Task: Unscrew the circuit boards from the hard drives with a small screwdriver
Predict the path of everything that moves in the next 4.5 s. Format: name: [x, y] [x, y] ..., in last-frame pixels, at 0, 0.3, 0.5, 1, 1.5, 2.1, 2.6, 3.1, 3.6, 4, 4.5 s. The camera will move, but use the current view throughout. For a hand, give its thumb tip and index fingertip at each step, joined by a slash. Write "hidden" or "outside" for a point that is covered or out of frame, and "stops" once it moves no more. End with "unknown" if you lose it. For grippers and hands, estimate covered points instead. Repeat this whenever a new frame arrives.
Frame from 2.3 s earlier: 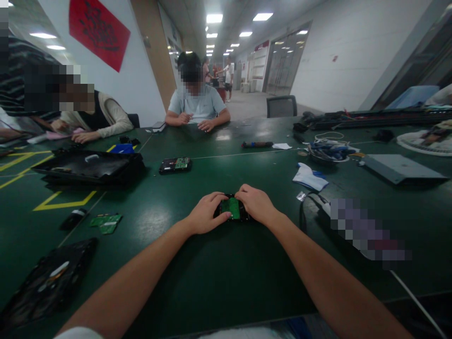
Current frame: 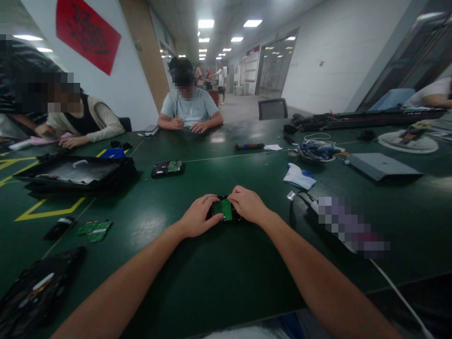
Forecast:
small yellow and black screwdriver: hidden hidden hidden [261, 177] [247, 177] [245, 177] [244, 174] [240, 178] stops
right hand: [230, 199]/[228, 203] [231, 199]/[227, 202] [234, 192]/[229, 193] [257, 174]/[255, 167] [239, 179]/[242, 170] [239, 183]/[242, 161] [239, 182]/[246, 159] [234, 186]/[240, 163] [234, 187]/[238, 165] [232, 188]/[235, 166] [235, 187]/[239, 164]

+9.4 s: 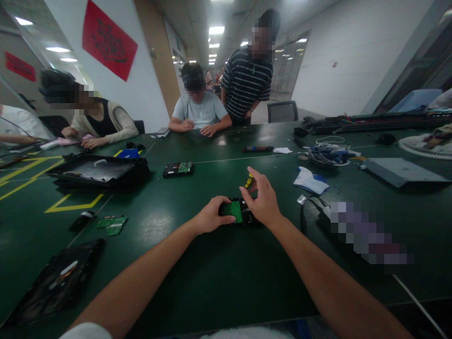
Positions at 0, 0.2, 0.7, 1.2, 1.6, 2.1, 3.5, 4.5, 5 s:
small yellow and black screwdriver: [249, 182] [253, 180] [250, 191] [243, 225] [238, 224] [239, 214] [248, 177] [245, 180] [245, 180]
left hand: [233, 220]/[231, 203] [234, 220]/[231, 203] [233, 220]/[231, 203] [234, 220]/[231, 203] [232, 217]/[231, 202] [231, 211]/[228, 197] stops
right hand: [244, 188]/[246, 168] [248, 186]/[251, 166] [243, 192]/[240, 190] [240, 232]/[236, 216] [239, 223]/[236, 219] [239, 218]/[237, 211] [244, 185]/[250, 165] [242, 187]/[244, 167] [243, 188]/[243, 168]

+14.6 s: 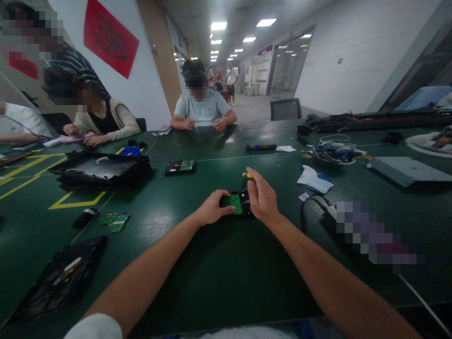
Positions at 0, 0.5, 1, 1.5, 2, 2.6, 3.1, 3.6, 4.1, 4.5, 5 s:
right hand: [250, 183]/[245, 169] [249, 178]/[248, 170] [251, 174]/[248, 176] [254, 173]/[245, 176] [254, 173]/[249, 178] [253, 173]/[249, 176] [256, 171]/[247, 173] [256, 172]/[249, 175] [254, 174]/[249, 177] [250, 176]/[249, 177] [251, 175]/[249, 177]

